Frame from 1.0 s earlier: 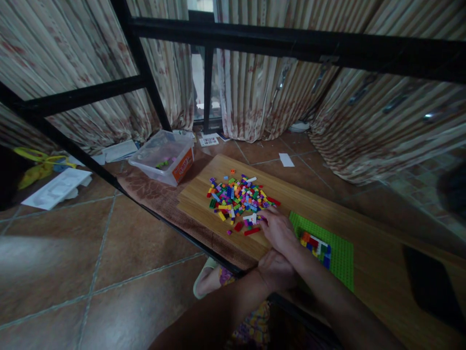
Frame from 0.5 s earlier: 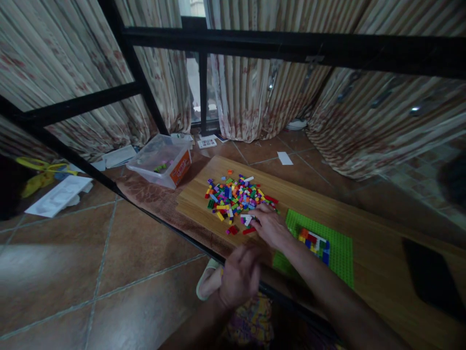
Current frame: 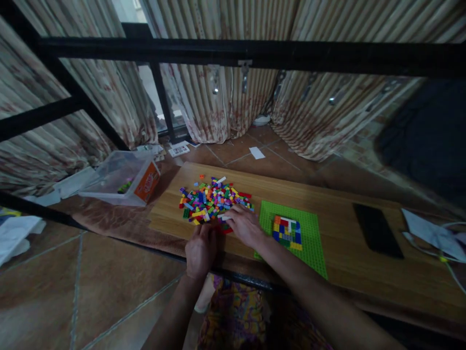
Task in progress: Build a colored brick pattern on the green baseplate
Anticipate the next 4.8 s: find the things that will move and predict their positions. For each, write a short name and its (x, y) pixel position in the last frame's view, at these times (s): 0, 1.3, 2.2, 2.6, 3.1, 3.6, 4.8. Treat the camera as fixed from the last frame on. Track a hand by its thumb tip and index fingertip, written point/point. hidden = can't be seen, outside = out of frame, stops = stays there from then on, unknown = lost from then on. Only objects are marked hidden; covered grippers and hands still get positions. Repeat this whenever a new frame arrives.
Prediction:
left hand: (213, 232)/(214, 230) (216, 229)/(217, 221) (229, 229)/(230, 224) (231, 228)/(230, 225) (235, 227)/(235, 235) (233, 225)/(232, 233) (227, 219)/(227, 228)
right hand: (227, 220)/(224, 221) (228, 220)/(226, 219) (231, 224)/(224, 212) (234, 220)/(233, 225) (232, 225)/(231, 230) (234, 221)/(233, 226) (229, 219)/(230, 227)

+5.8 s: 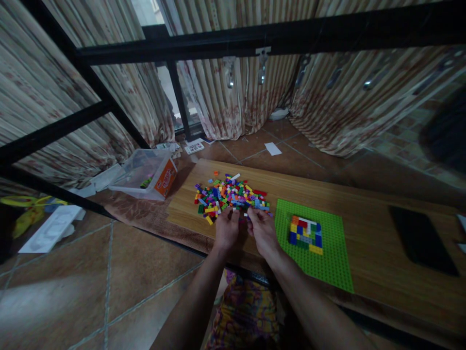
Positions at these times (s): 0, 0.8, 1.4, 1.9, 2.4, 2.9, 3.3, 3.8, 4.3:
left hand: (239, 210)/(240, 214) (246, 213)/(245, 220) (247, 215)/(245, 223) (248, 221)/(247, 225) (241, 206)/(240, 212) (244, 211)/(241, 212) (245, 214)/(243, 212) (235, 211)/(237, 209) (235, 208)/(236, 205)
right hand: (247, 207)/(248, 215) (248, 211)/(250, 214) (247, 213)/(248, 217) (246, 214)/(247, 217) (237, 215)/(238, 216) (240, 210)/(241, 214) (242, 212)/(243, 215) (246, 213)/(241, 209) (248, 212)/(242, 208)

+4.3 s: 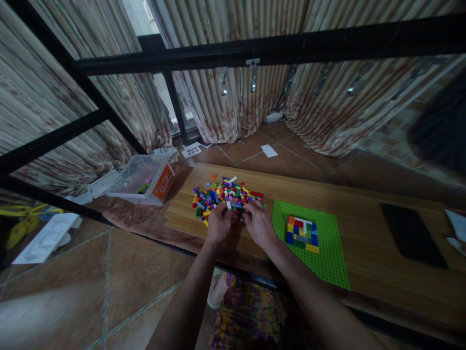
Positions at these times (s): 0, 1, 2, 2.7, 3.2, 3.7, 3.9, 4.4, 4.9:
long white brick: (229, 205) (226, 211) (238, 224) (284, 245) (301, 236) (304, 241) (302, 237) (293, 238) (250, 236)
left hand: (233, 210)/(234, 208) (229, 216)/(231, 215) (241, 231)/(244, 223) (269, 252)/(273, 244) (280, 238)/(283, 232) (282, 239)/(287, 233) (282, 239)/(287, 232) (280, 241)/(284, 232) (225, 230)/(227, 224)
right hand: (246, 214)/(240, 210) (238, 215)/(236, 216) (245, 229)/(240, 227) (287, 250)/(282, 251) (309, 241)/(301, 238) (313, 248)/(307, 245) (313, 243)/(305, 241) (302, 244)/(297, 242) (257, 241)/(254, 243)

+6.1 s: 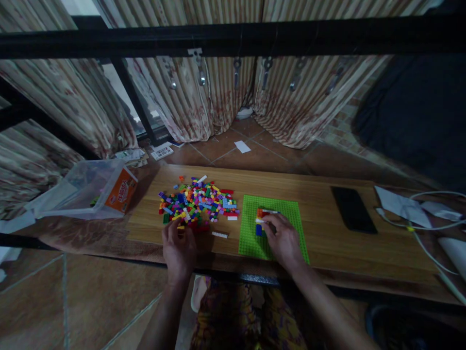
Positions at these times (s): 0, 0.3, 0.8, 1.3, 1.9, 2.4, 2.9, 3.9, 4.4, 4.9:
long white brick: (220, 234) (220, 234) (220, 234) (220, 234) (220, 234) (220, 234) (220, 234) (222, 233) (240, 228) (230, 229)
short white brick: (260, 221) (264, 218) (270, 220) (269, 220) stops
left hand: (190, 229)/(183, 218) (239, 227)/(242, 216) (257, 214)/(254, 206) (259, 213)/(256, 206) (259, 214)/(258, 207) (233, 227)/(235, 219) (221, 241)/(220, 227) (224, 235)/(223, 233) (241, 231)/(242, 232) (226, 233)/(232, 227)
right hand: (263, 222)/(260, 223) (267, 218)/(265, 220) (280, 218)/(277, 216) (274, 214)/(275, 216) (273, 215)/(273, 216) (306, 234)/(302, 232) (297, 240)/(294, 237) (298, 246)/(292, 240) (298, 243)/(294, 239) (297, 243)/(296, 240)

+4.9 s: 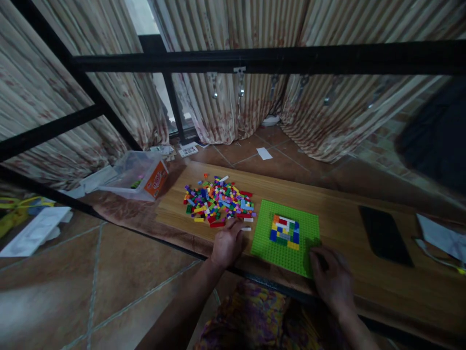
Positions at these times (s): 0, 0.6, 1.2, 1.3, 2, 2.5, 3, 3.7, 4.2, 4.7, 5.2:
long red brick: (217, 225) (218, 223) (270, 238) (276, 236) (280, 226) (278, 230) (283, 231) stops
left hand: (242, 231)/(248, 227) (217, 225)/(219, 224) (268, 241)/(270, 238) (273, 240)/(276, 237) (275, 224)/(280, 225) (276, 233)/(280, 232) (283, 239)/(286, 233) (288, 244)/(287, 229) (280, 232)/(284, 225) (285, 240)/(288, 227) (285, 240)/(287, 228)

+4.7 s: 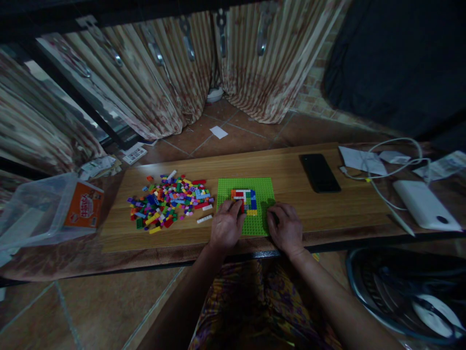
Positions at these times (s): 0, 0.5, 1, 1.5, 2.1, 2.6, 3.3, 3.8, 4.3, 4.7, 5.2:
blue brick: hidden hidden hidden hidden hidden hidden hidden hidden (153, 209) (161, 209) (227, 212)
left hand: (243, 215)/(243, 202) (243, 215)/(243, 203) (244, 214)/(243, 202) (244, 218)/(242, 204) (204, 237)/(206, 225) (108, 239)/(98, 231) (118, 219)/(121, 211) (130, 216)/(130, 204) (135, 216)/(134, 201) (131, 214)/(132, 201) (130, 213)/(129, 203)
right hand: (270, 214)/(267, 212) (269, 214)/(267, 212) (269, 214)/(267, 212) (270, 214)/(268, 212) (270, 210)/(269, 209) (262, 210)/(262, 208) (197, 221)/(193, 222) (154, 204)/(150, 198) (153, 214)/(152, 207) (158, 213)/(158, 212) (229, 216)/(226, 212)

